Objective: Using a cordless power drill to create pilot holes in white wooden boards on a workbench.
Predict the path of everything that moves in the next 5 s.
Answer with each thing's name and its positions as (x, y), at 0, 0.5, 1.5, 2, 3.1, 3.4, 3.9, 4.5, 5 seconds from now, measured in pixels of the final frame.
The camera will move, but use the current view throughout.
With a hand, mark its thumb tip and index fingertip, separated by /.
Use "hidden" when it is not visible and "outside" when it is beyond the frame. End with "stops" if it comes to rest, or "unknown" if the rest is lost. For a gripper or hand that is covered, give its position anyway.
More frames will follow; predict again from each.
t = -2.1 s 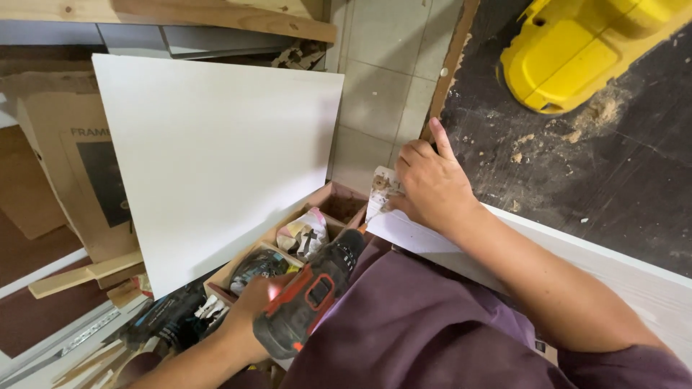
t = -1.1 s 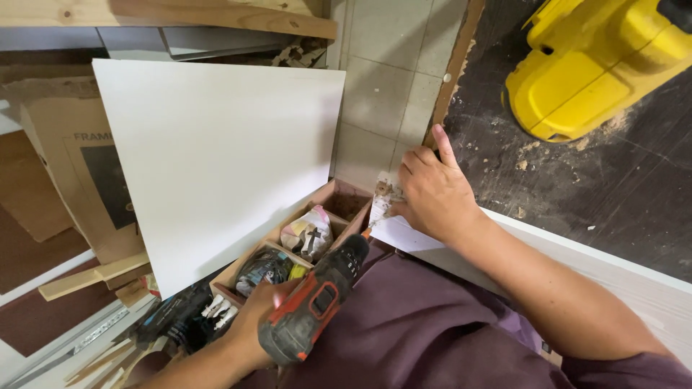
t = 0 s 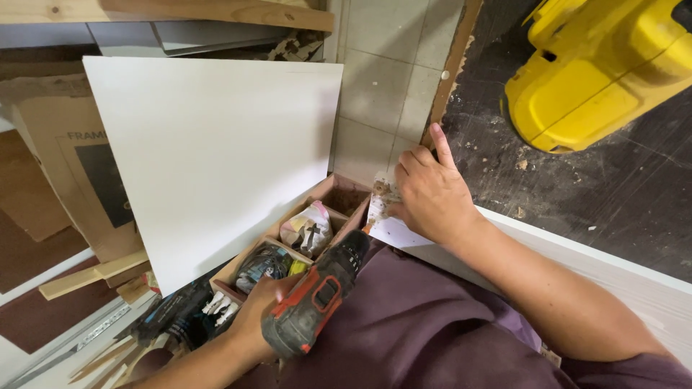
orange and black cordless drill: (318, 295) (318, 292) (323, 288) (324, 289) (267, 305) (299, 303) (347, 301) (406, 298) outside
white wooden board with corner holes: (562, 285) (561, 283) (565, 286) (563, 283) (508, 293) (508, 293) (530, 243) (528, 268) (563, 332)
drill bit with orange collar: (371, 224) (368, 224) (372, 227) (371, 224) (285, 261) (330, 262) (400, 263) (488, 264) outside
left hand: (321, 304)/(315, 309) (316, 305)/(323, 299) (327, 302)/(327, 306) (322, 296)/(309, 311) (283, 329)/(276, 303) unknown
right hand: (386, 215)/(409, 176) (387, 213)/(409, 175) (387, 211)/(407, 177) (387, 212)/(410, 177) (299, 255)/(287, 216) (319, 237)/(310, 201) (622, 304)/outside (580, 308)/(688, 287) (588, 330)/(650, 299)

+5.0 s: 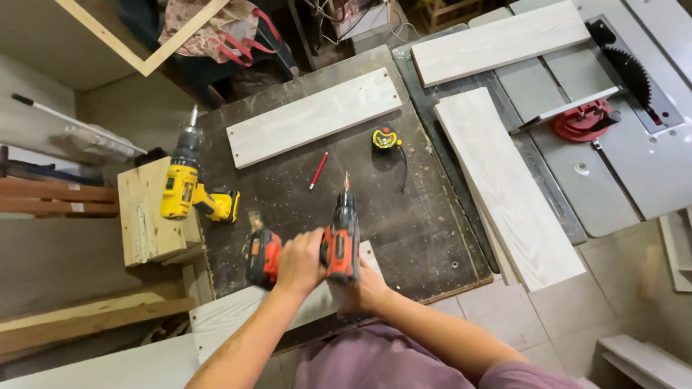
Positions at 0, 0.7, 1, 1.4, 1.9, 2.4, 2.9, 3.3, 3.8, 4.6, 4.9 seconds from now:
orange and black cordless drill: (324, 249) (345, 206) (342, 204) (339, 209) stops
white wooden board with corner holes: (287, 303) (298, 293) (291, 296) (283, 302) (260, 317) (319, 324) (381, 285) (384, 288) (372, 296) (378, 296) (386, 291)
drill bit with orange collar: (347, 180) (356, 145) stops
left hand: (320, 258)/(322, 230) (337, 210)/(341, 191) (344, 232)/(342, 194) (217, 325)/(197, 332) (158, 351)/(171, 346) (206, 330)/(223, 329) (260, 319)/(264, 319) (263, 322)/(265, 320) (281, 331)/(276, 317) (281, 331)/(288, 318) (283, 329)/(277, 321)
right hand: (339, 316)/(332, 276) (375, 295)/(379, 260) (374, 299)/(380, 265) (373, 289)/(383, 262) (388, 268)/(395, 265) (441, 285)/(442, 288) (473, 246)/(476, 248) (472, 246)/(479, 244) (475, 264)/(474, 250) (481, 262)/(478, 255) (482, 261)/(475, 247)

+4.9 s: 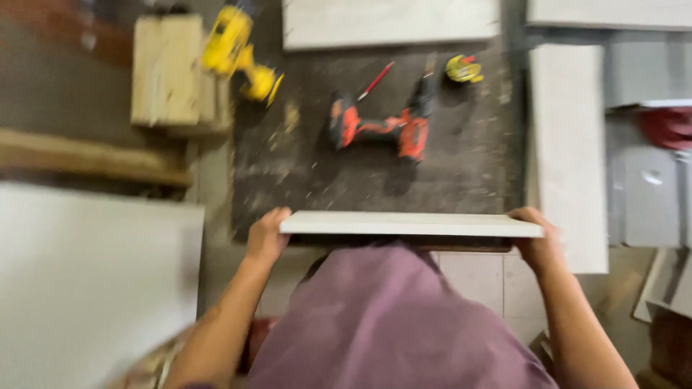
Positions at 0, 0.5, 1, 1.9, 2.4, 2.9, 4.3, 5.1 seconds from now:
orange and black cordless drill: (389, 128) (389, 128) (389, 128) (389, 128) (389, 128) (388, 123) (79, 260) (119, 227)
white wooden board with corner holes: (409, 225) (408, 238) (406, 235) (324, 215) (291, 209) (284, 210) (271, 212) (290, 208)
drill bit with orange collar: (430, 64) (430, 64) (430, 64) (430, 64) (430, 64) (429, 63) (116, 202) (151, 183)
left hand: (294, 226)/(289, 217) (290, 227)/(294, 220) (288, 222)/(296, 225) (218, 213)/(220, 205) (196, 206)/(198, 198) (199, 209)/(193, 203) (115, 269)/(109, 287) (142, 237)/(123, 232)
right hand: (509, 229)/(509, 213) (517, 235)/(508, 224) (514, 235)/(511, 225) (421, 245)/(440, 211) (381, 234)/(393, 204) (403, 118)/(431, 132) (243, 213)/(237, 173) (237, 213)/(236, 178)

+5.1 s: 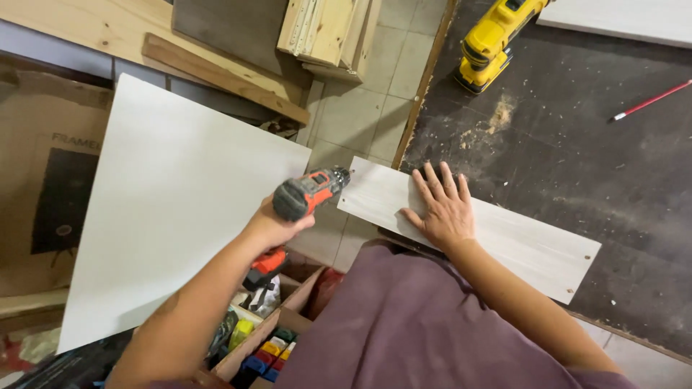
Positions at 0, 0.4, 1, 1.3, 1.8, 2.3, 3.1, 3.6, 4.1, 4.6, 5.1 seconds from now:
orange and black cordless drill: (303, 202) (304, 184) (309, 180) (308, 180) (286, 211) (291, 223) (290, 225) (289, 226) (290, 226) (298, 221) (300, 219)
drill bit with orange collar: (353, 171) (356, 169) (350, 180) (347, 185) (342, 194) (344, 201) (342, 200) (342, 202) (342, 202) hidden hidden
left hand: (326, 223)/(300, 203) (315, 204)/(306, 205) (317, 199)/(311, 203) (319, 200)/(312, 205) (301, 238)/(287, 246) (302, 247)/(288, 253) (304, 250)/(290, 252) (303, 255)/(289, 248) (305, 249)/(290, 242) (315, 241)/(300, 243) (310, 240)/(301, 248)

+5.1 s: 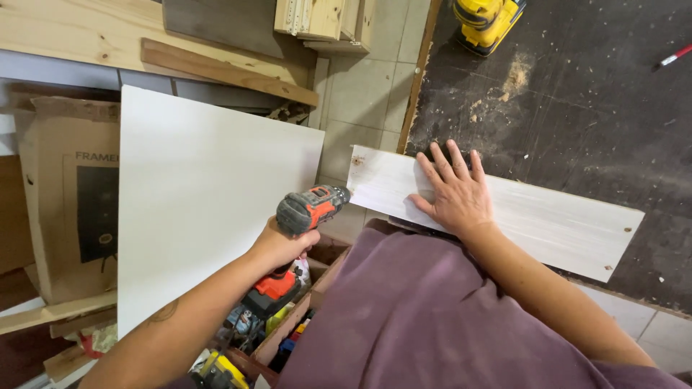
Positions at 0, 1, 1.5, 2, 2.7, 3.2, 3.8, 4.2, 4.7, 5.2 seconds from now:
orange and black cordless drill: (305, 217) (248, 271) (254, 282) (264, 252) (280, 240) (288, 238) (309, 257) (321, 226) (318, 201) (315, 180)
white wooden board with corner holes: (493, 212) (479, 208) (481, 213) (520, 194) (560, 175) (530, 183) (609, 180) stops
drill bit with orange collar: hidden hidden hidden hidden hidden hidden (332, 177) (332, 177) (332, 177) (346, 132)
left hand: (316, 238)/(308, 247) (266, 284)/(271, 275) (271, 292)/(275, 284) (280, 264)/(281, 256) (304, 266)/(311, 261) (350, 251)/(357, 250) (321, 265)/(319, 257) (330, 227)/(326, 219) unknown
right hand: (410, 198)/(418, 156) (343, 256)/(332, 242) (334, 201)/(368, 170) unknown

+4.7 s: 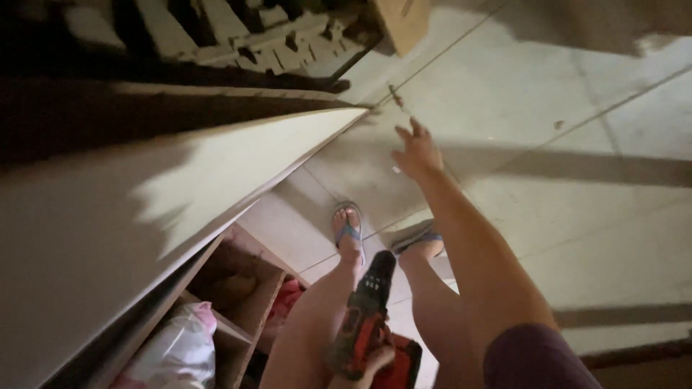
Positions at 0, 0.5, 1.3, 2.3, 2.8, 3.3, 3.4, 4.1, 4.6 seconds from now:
orange and black cordless drill: outside (359, 316) hidden hidden hidden hidden hidden outside outside
drill bit with orange collar: (398, 99) (413, 139) hidden hidden hidden hidden hidden outside outside
right hand: (393, 155)/(397, 131) (415, 149)/(418, 151) unknown

